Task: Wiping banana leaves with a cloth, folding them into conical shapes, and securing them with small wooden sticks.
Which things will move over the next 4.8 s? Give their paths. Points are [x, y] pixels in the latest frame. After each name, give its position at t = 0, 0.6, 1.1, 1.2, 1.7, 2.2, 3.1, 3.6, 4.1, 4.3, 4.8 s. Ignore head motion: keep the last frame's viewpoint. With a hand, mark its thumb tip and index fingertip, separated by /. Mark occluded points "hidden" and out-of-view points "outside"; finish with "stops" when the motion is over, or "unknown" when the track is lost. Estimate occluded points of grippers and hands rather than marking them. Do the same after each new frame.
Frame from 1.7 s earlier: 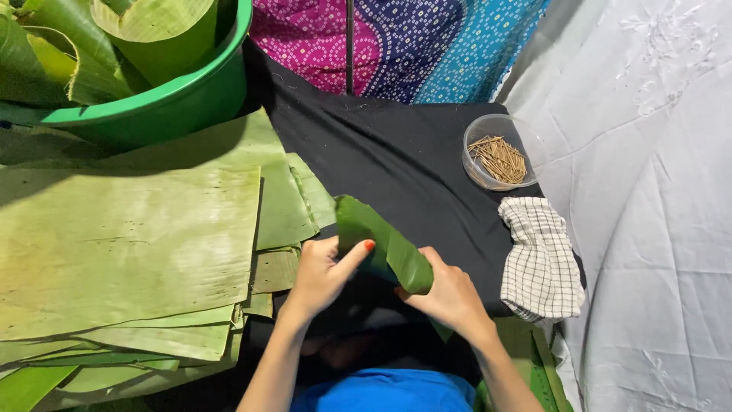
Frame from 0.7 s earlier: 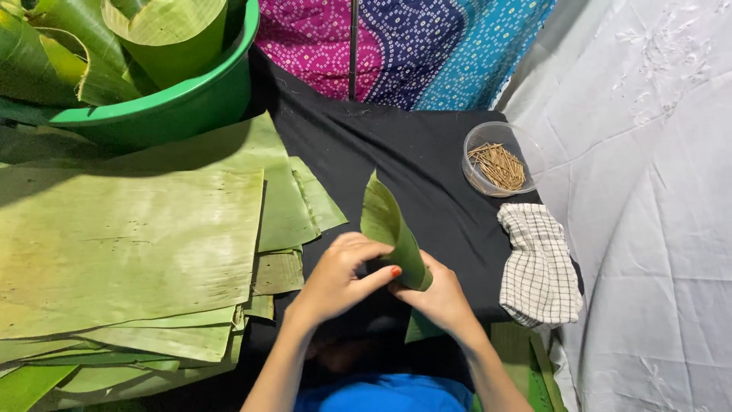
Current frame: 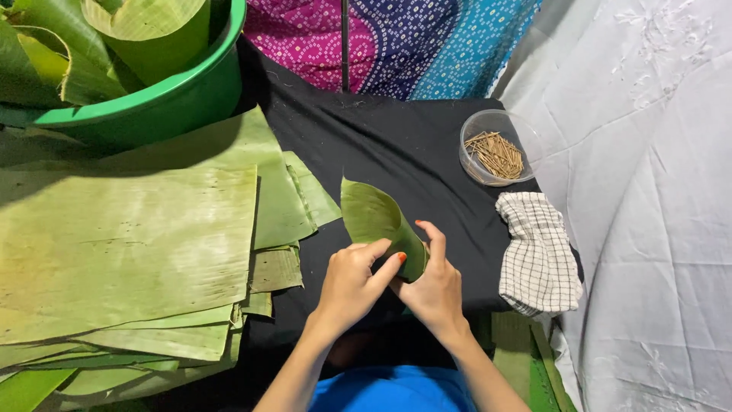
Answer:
rolled banana leaf cone: [387, 235] [390, 255] [375, 250] [373, 251] [371, 249] [381, 246] [372, 248] [374, 242] [367, 245] [365, 244] [357, 250]
left hand: [406, 259]/[387, 275] [397, 260]/[387, 256] [414, 280]/[398, 264] [408, 277]/[395, 263] [403, 260]/[379, 244] [374, 266]/[371, 272] [391, 282]/[362, 230] [402, 267]/[346, 201] [399, 271]/[380, 237] [402, 270]/[385, 234] [403, 276]/[386, 241]
right hand: [393, 278]/[420, 227] [391, 324]/[397, 246] [388, 299]/[412, 221] [379, 301]/[415, 218] [407, 290]/[414, 270] [407, 284]/[423, 278] [395, 291]/[401, 259] [387, 285]/[394, 264] [369, 294]/[386, 275] [377, 289]/[392, 274] [380, 288]/[386, 277]

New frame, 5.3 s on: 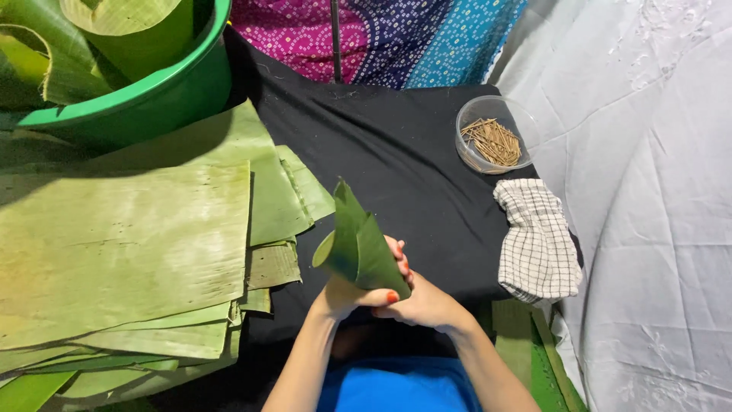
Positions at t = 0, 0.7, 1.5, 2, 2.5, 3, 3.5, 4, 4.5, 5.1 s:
rolled banana leaf cone: [364, 252] [356, 223] [400, 166] [397, 140] [441, 95] [429, 102] stops
left hand: [401, 304]/[398, 257] [401, 259]/[397, 240] [413, 202]/[423, 188] [405, 175]/[408, 156] [447, 130]/[450, 115] [436, 136]/[436, 119] [437, 135]/[435, 119] stops
right hand: [377, 312]/[386, 300] [376, 291]/[370, 273] [399, 233]/[404, 247] [432, 211]/[426, 215] [504, 136]/[498, 129] [480, 135]/[478, 126] [476, 141]/[479, 137] [478, 146]/[481, 147] [478, 145]/[483, 148] [487, 138]/[477, 136]

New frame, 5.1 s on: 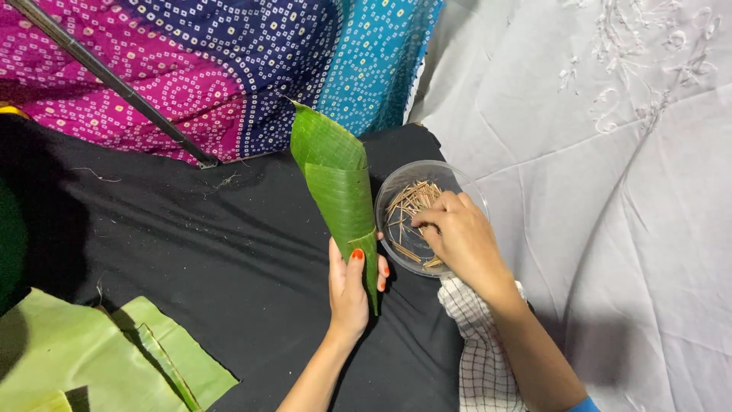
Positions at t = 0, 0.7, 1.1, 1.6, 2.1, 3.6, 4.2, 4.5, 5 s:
rolled banana leaf cone: [342, 200] [342, 203] [316, 243] [215, 352] [182, 386] [195, 391] [200, 391] [207, 375] [195, 400]
small wooden stick: hidden [411, 221] [372, 324] outside outside outside outside outside hidden
left hand: [354, 248]/[354, 218] [352, 252]/[356, 226] [311, 313]/[317, 271] outside/[222, 380] outside outside/[198, 411] outside/[201, 408] outside/[219, 398] outside
right hand: [429, 229]/[416, 226] [421, 232]/[414, 220] [381, 317]/[390, 313] outside outside outside outside outside outside

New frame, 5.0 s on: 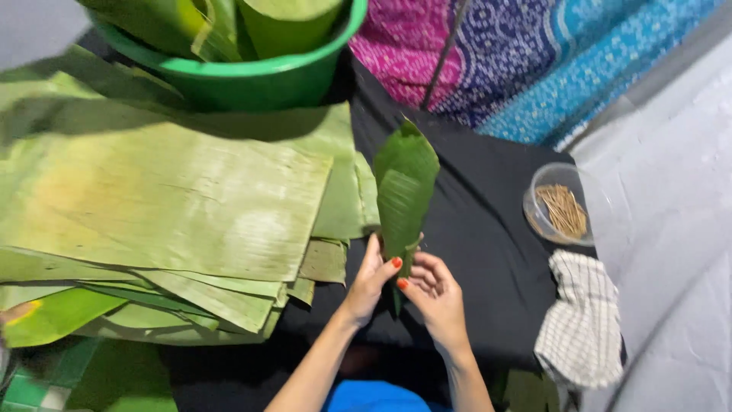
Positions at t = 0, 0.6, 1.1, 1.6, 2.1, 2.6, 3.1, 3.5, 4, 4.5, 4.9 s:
rolled banana leaf cone: [404, 204] [357, 216] [333, 161] outside outside outside stops
wide yellowish banana leaf sheet: [166, 195] [166, 195] [166, 195] [166, 195] [166, 195] [166, 195] [166, 195] [210, 178] [210, 183] [189, 183] [176, 136]
left hand: [399, 258]/[399, 220] [357, 268]/[341, 217] [334, 216]/[319, 176] [313, 40]/outside outside [230, 79]/[215, 23] [130, 168]/[87, 144] [130, 195]/[70, 175] [110, 205]/[80, 194] outside [128, 248]/[104, 221]
right hand: [401, 282]/[411, 255] [371, 287]/[382, 244] [347, 235]/[355, 200] [346, 80]/[359, 29] [303, 1]/outside [328, 53]/[328, 1] [333, 206]/[328, 187] [329, 213]/[338, 192] [335, 214]/[333, 202] [313, 214]/[306, 226] [281, 177]/[279, 195]

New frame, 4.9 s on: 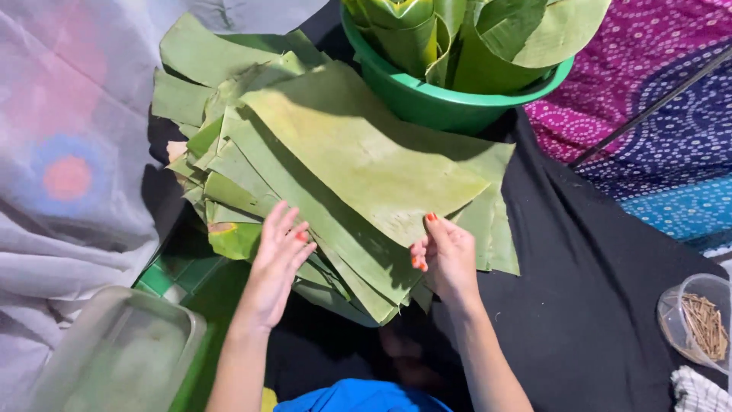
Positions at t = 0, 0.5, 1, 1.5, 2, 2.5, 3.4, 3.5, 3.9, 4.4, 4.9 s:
wide yellowish banana leaf sheet: [368, 154] [365, 162] [365, 162] [365, 162] [365, 162] [365, 162] [365, 162] [365, 162] [365, 162] [396, 175] [393, 176]
long pale green banana leaf sheet: [320, 206] [320, 206] [320, 206] [332, 218] [332, 221] [351, 240] [413, 302] [412, 300] [395, 283] [382, 219] [390, 239]
left hand: [303, 235]/[286, 202] [321, 258]/[303, 222] [329, 282]/[326, 246] [363, 261]/[364, 259] [367, 273]/[370, 266] [362, 277]/[353, 282] [293, 267]/[298, 274] [292, 265]/[298, 273] [276, 249]/[284, 253] [252, 170]/[227, 152] [284, 236]/[277, 212]
right hand: [432, 215]/[422, 230] [431, 270]/[433, 274] [425, 274]/[426, 283] [432, 275]/[438, 279] [440, 277]/[448, 277] [452, 290]/[450, 269] [531, 349]/[524, 334] [527, 348]/[521, 333] [503, 324]/[494, 317] [460, 235]/[459, 238] [458, 293]/[452, 289]

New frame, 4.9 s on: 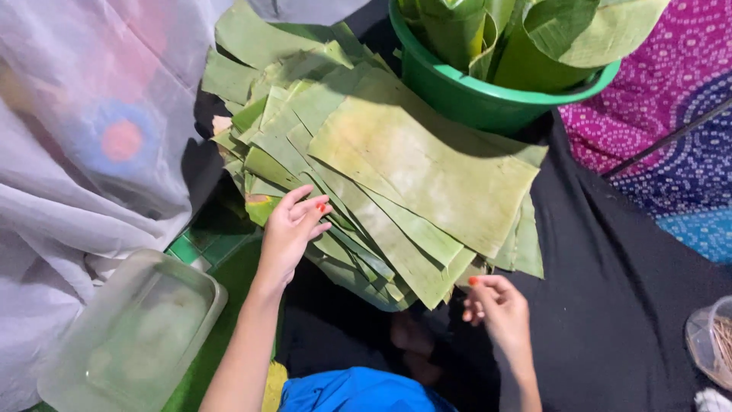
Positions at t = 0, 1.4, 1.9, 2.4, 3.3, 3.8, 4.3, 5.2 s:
broad pale green banana leaf piece: hidden [337, 223] [340, 227] [334, 253] [377, 206] [411, 215] [452, 216] [441, 219]
narrow banana leaf strip: hidden hidden hidden hidden hidden hidden [323, 185] [329, 139]
left hand: [317, 209]/[312, 189] [334, 233]/[336, 231] [331, 235]/[318, 244] [297, 267]/[300, 260] [351, 265]/[338, 231] [382, 255]/[365, 227] [300, 211]/[299, 191] [390, 185]/[379, 158]
right hand: [478, 287]/[472, 283] [425, 288]/[418, 291] [427, 258]/[422, 274] [413, 297]/[425, 274] [408, 280]/[409, 270] [436, 271]/[431, 270] [488, 271]/[478, 268] [485, 270]/[474, 276]

